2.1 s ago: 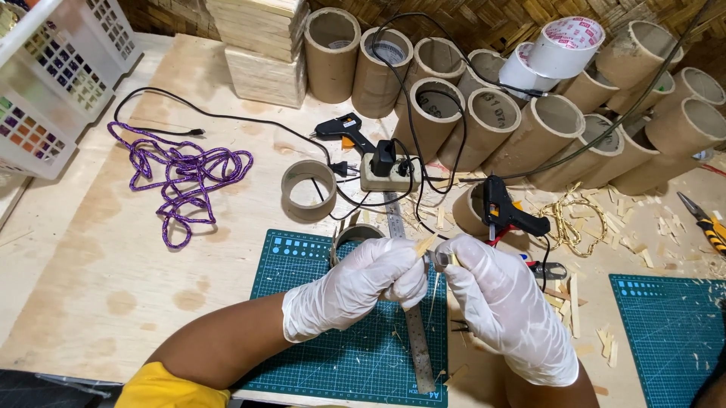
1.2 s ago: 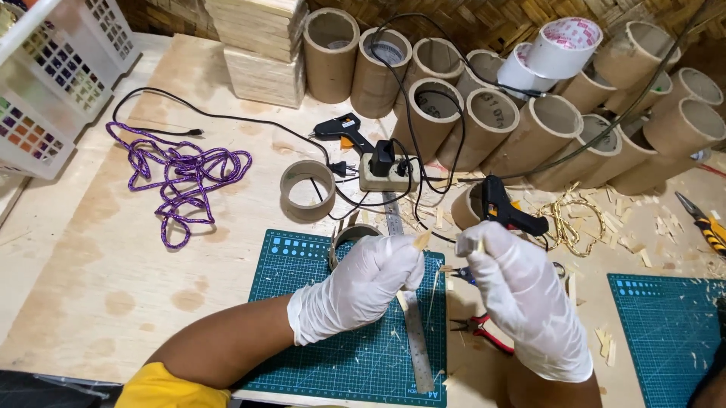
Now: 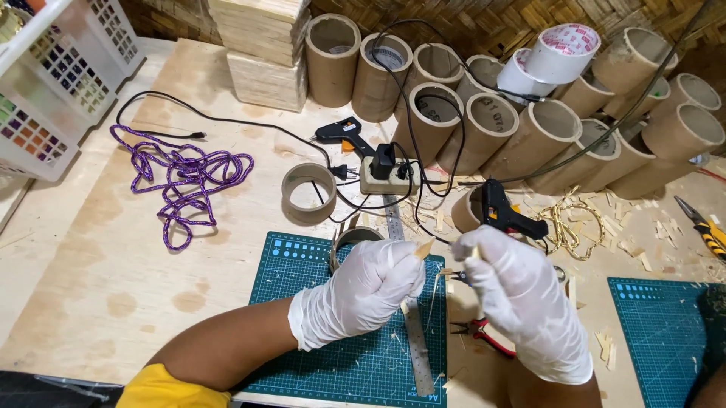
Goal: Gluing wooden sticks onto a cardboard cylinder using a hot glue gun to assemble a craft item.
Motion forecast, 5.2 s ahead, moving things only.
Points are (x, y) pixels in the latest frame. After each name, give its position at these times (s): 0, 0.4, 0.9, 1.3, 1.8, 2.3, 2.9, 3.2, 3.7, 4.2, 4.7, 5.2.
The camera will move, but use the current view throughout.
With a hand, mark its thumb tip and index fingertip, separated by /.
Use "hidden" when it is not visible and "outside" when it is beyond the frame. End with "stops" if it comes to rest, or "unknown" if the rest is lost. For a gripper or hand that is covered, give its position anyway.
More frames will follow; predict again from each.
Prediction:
small pointed wooden stick piece: (423, 249) (424, 265) (425, 259) (418, 240) (422, 237) (420, 231) (417, 225) (419, 236) (427, 251) (427, 253) (431, 272) (421, 249)
cream utility knife: (468, 252) (449, 267) (497, 216) (464, 246) (447, 247) (446, 242) (498, 227) (463, 254) (451, 260) (450, 264) (460, 259) (452, 265)
left hand: (418, 259)/(415, 290) (420, 267)/(405, 306) (417, 265)/(407, 307) (410, 247)/(407, 270) (421, 239)/(401, 248) (416, 236)/(403, 243) (412, 229)/(402, 259) (417, 242)/(422, 280) (421, 260)/(419, 300) (420, 262)/(408, 302) (430, 287)/(399, 322) (417, 258)/(417, 296)
right hand: (471, 252)/(455, 261) (451, 274)/(446, 249) (494, 220)/(479, 229) (468, 251)/(451, 250) (449, 258)/(457, 273) (445, 257)/(458, 260) (499, 238)/(489, 243) (469, 261)/(458, 256) (458, 266)/(444, 254) (455, 272)/(440, 262) (460, 255)/(455, 254) (456, 269)/(444, 264)

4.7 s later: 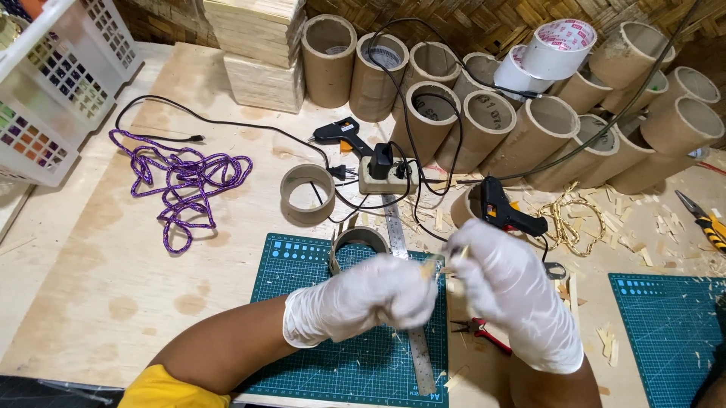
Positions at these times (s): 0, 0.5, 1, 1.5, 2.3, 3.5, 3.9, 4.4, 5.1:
small pointed wooden stick piece: (428, 267) (418, 245) (423, 256) (435, 274) (431, 258) (387, 282) (388, 269) (383, 271) (377, 263)
cream utility knife: (457, 254) (448, 261) (444, 263) (485, 212) (483, 256) (427, 271) (424, 255) (413, 263) (412, 265)
cardboard cylinder with wooden sticks glued on: (358, 246) (358, 246) (358, 246) (358, 246) (358, 246) (364, 261) (354, 251) (359, 251) (357, 245)
left hand: (426, 282)/(396, 318) (414, 254)/(415, 292) (416, 267)/(412, 304) (428, 278)/(417, 322) (434, 263)/(425, 279) (372, 279)/(348, 212) (378, 287)/(347, 220) (380, 282)/(350, 220) (381, 279)/(341, 217)
right hand: (457, 250)/(452, 249) (453, 264)/(441, 259) (451, 274)/(444, 246) (481, 219)/(469, 229) (430, 249)/(433, 240) (391, 268)/(395, 260) (390, 253)/(393, 243) (386, 251)/(388, 245) (376, 261)/(387, 240)

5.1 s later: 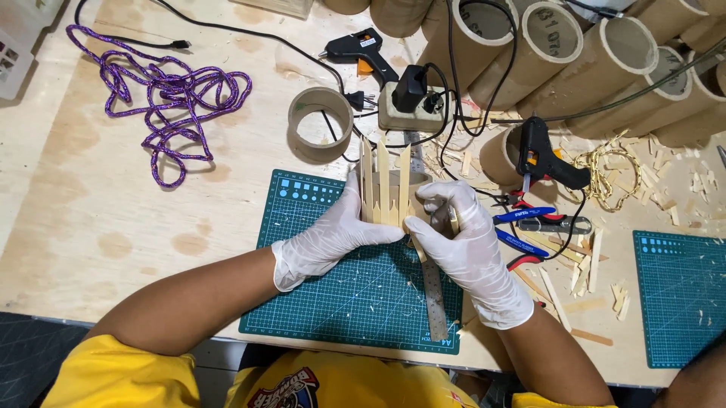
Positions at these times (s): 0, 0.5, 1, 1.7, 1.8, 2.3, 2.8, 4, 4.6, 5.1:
small pointed wooden stick piece: (410, 215) (411, 211) (407, 206) (403, 206) (401, 208) (396, 212) (392, 213) (405, 231) (397, 220) (392, 218)
cream utility knife: (451, 221) (451, 221) (447, 220) (452, 256) (431, 278) (413, 285) (454, 268) (443, 270) (458, 218) (446, 225)
cardboard cylinder with wooden sticks glued on: (394, 196) (393, 192) (388, 189) (390, 187) (389, 191) (386, 193) (386, 201) (398, 212) (388, 205) (386, 196)
left hand: (417, 235)/(364, 157) (412, 236)/(354, 159) (410, 232)/(350, 155) (402, 225)/(365, 146) (403, 229)/(366, 147) (402, 231)/(363, 149) (405, 229)/(363, 153) (417, 253)/(378, 162) (408, 242)/(368, 154) (401, 232)/(356, 148)
right hand: (408, 212)/(423, 189) (409, 213)/(420, 192) (405, 209)/(416, 192) (434, 229)/(422, 215) (423, 233)/(410, 222) (414, 242)/(398, 230) (426, 239)/(418, 222) (409, 244)/(415, 221) (453, 219)/(450, 201) (448, 230)/(441, 210)

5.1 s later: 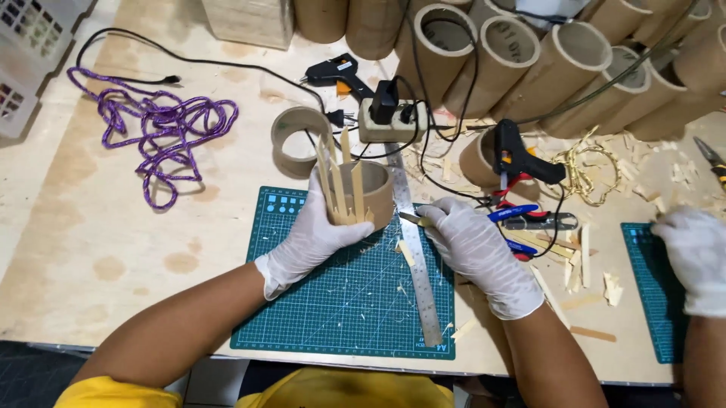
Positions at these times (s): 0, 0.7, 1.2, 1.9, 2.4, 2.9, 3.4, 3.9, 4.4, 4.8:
small pointed wooden stick piece: (370, 218) (367, 214) (377, 225) (381, 233) (383, 239) stops
cream utility knife: (424, 222) (421, 201) stops
black hot glue gun: (518, 156) (518, 156) (510, 149) (454, 229) (444, 233) (434, 235) (429, 232) stops
left hand: (377, 228)/(330, 154) (365, 221)/(343, 162) (374, 229)/(342, 155) (374, 231)/(321, 143) (374, 232)/(328, 153) (379, 221)/(335, 154) stops
right hand: (429, 228)/(420, 210) (524, 181)/(525, 135) (516, 172)/(525, 127) (457, 241)/(437, 223) (447, 247)/(438, 235) (436, 250)/(430, 233) (432, 249)/(424, 230) (427, 246)/(419, 226) (426, 242)/(422, 229) (424, 243)/(426, 234)

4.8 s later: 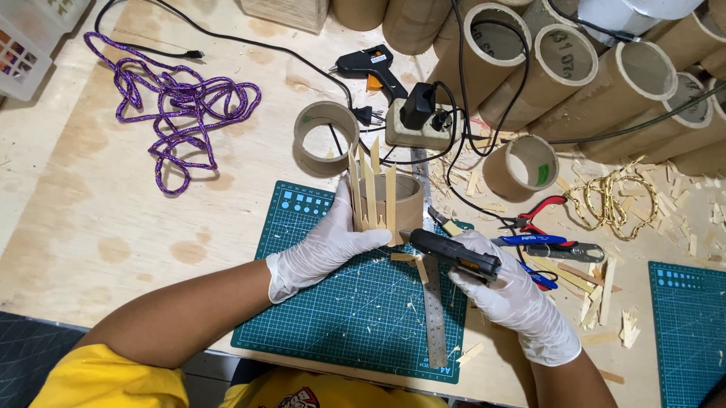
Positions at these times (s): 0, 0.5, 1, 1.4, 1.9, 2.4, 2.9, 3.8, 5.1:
cardboard cylinder with wooden sticks glued on: (388, 206) (388, 206) (389, 206) (388, 206) (387, 205) (388, 202) (387, 202) (386, 205) (400, 228)
black hot glue gun: (455, 254) (457, 252) (457, 252) (457, 253) (457, 256) (522, 212) (539, 173) stops
left hand: (398, 239)/(365, 165) (400, 236)/(363, 166) (398, 238)/(366, 165) (399, 238)/(366, 165) (399, 237)/(364, 162) (387, 225)/(368, 160) (378, 220)/(370, 162) (387, 224)/(355, 159) (401, 251)/(386, 177)
right hand: (448, 270)/(451, 262) (447, 269)/(453, 259) (451, 267)/(453, 259) (452, 267)/(453, 261) (453, 268)/(452, 262) (532, 227)/(515, 204) (545, 201)/(558, 165) (416, 256)/(414, 257) (428, 253)/(424, 246)

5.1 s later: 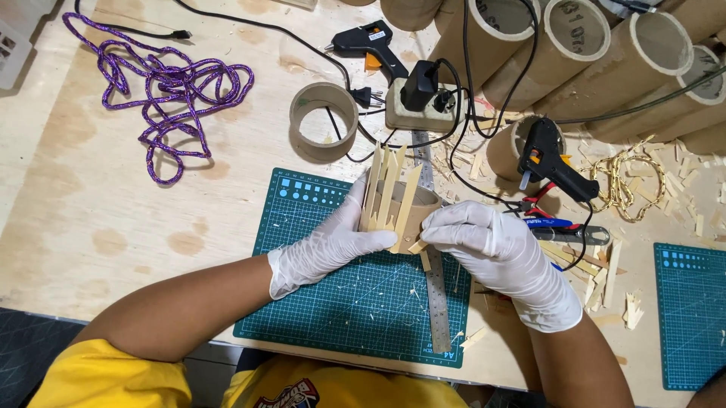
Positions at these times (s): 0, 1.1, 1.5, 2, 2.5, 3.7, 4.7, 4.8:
small pointed wooden stick piece: (417, 245) (416, 245) (414, 244) (403, 223) (403, 221) (400, 219) stops
cardboard cylinder with wooden sticks glued on: (400, 215) (404, 219) (403, 219) (393, 207) (392, 203) (389, 201) (384, 199) (384, 198)
left hand: (402, 240)/(386, 162) (410, 245)/(387, 166) (411, 243)/(387, 167) (407, 221)/(365, 160) (395, 224)/(367, 155) (397, 222)/(368, 156) (394, 216)/(362, 147) (396, 216)/(362, 148)
right hand: (431, 241)/(426, 234) (427, 231)/(425, 229) (427, 231)/(425, 225) (423, 236)/(407, 236) (425, 238)/(403, 234) (423, 239)/(401, 231) stops

